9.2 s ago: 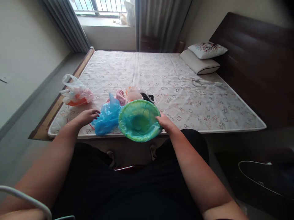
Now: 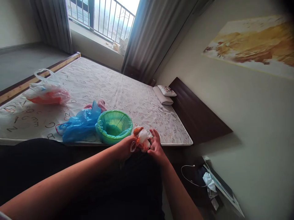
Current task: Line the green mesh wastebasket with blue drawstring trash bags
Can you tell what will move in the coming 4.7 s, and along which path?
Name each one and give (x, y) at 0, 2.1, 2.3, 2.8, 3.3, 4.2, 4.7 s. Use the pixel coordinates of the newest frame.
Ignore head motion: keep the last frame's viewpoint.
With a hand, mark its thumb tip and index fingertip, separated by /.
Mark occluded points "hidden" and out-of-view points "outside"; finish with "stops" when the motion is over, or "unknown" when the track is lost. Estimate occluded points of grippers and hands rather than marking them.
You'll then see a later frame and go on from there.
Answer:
green mesh wastebasket: (114, 127) (116, 126) (118, 125) (121, 124) (129, 128) (123, 127) (121, 128)
blue drawstring trash bag: (114, 127) (114, 128) (116, 127) (117, 127) (126, 129) (125, 128) (122, 129)
crumpled orange and white plastic bag: (142, 139) (115, 130) stops
left hand: (139, 141)/(143, 140) (95, 130)/(97, 130) (95, 127)/(98, 128) (103, 124)/(99, 123) (110, 136)/(108, 135) (105, 124)/(104, 127) (100, 125)/(97, 126)

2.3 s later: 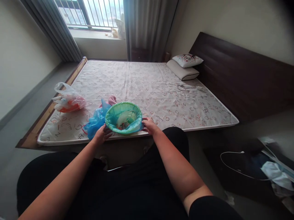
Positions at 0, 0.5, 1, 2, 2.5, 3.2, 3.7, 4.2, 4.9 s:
green mesh wastebasket: (124, 119) (125, 118) (133, 120) (122, 122) (119, 123) (112, 125) (114, 128) (115, 132) (108, 118)
blue drawstring trash bag: (124, 120) (125, 120) (135, 121) (132, 120) (129, 122) (124, 124) (126, 128) (126, 132) (122, 122)
left hand: (106, 124)/(108, 125) (109, 121)/(107, 120) (119, 131)/(119, 130) (109, 121)/(112, 123) (106, 123)/(104, 123) (103, 119)/(101, 117) (107, 123)/(108, 119) (110, 127)/(112, 123) (117, 120)/(116, 117)
right hand: (141, 123)/(141, 120) (142, 125)/(142, 120) (149, 113)/(148, 110) (145, 117)/(146, 116) (143, 115)/(145, 116) (141, 116)/(142, 113) (141, 117)/(143, 111) (141, 121)/(142, 118) (136, 112)/(132, 109)

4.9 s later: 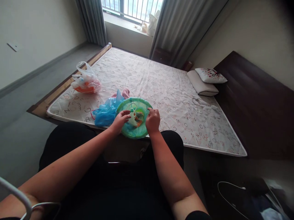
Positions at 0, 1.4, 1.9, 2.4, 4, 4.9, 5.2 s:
blue drawstring trash bag: (135, 119) (128, 110) (129, 113) (131, 114) (152, 111) (139, 115) (138, 113)
left hand: (131, 115)/(130, 112) (137, 113)/(133, 113) (140, 118)/(137, 119) (137, 115)/(133, 118) (147, 60)/(142, 64) (148, 103)/(146, 104) (126, 87)/(126, 89)
right hand: (151, 113)/(148, 108) (134, 116)/(132, 110) (140, 119)/(136, 112) (136, 118)/(137, 119) unknown

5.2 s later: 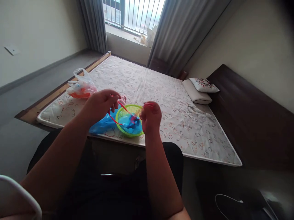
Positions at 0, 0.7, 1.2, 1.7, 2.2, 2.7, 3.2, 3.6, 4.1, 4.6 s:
blue drawstring trash bag: (132, 124) (112, 120) (124, 128) (129, 126) (135, 127) (124, 127) (127, 129) (127, 129) (128, 128) (133, 131)
left hand: (121, 99)/(121, 100) (133, 113)/(133, 98) (142, 128)/(147, 116) (150, 138)/(149, 134) (135, 121)/(131, 127) (133, 111)/(131, 114) (133, 119)/(133, 123) (134, 122)/(131, 127) (131, 117)/(131, 117) (138, 123)/(137, 124)
right hand: (144, 102)/(143, 106) (136, 102)/(137, 100) (152, 104)/(154, 101) (150, 107)/(150, 104) (147, 117)/(144, 114) (136, 126)/(137, 125) (135, 116)/(134, 115) (129, 124)/(129, 124) (131, 121)/(133, 124) (140, 109)/(133, 114)

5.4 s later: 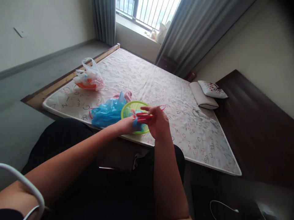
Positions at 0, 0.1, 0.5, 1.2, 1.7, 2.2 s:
blue drawstring trash bag: (137, 122) (128, 124) (107, 111) (92, 100) stops
blue drawstring trash bag: (108, 112) (108, 112) (108, 112) (108, 112) (126, 99) (134, 108)
right hand: (158, 104)/(148, 114) (145, 107)/(137, 110) (155, 108)/(155, 104) (145, 110)/(144, 112) (119, 121)/(126, 109) (154, 106)/(152, 106)

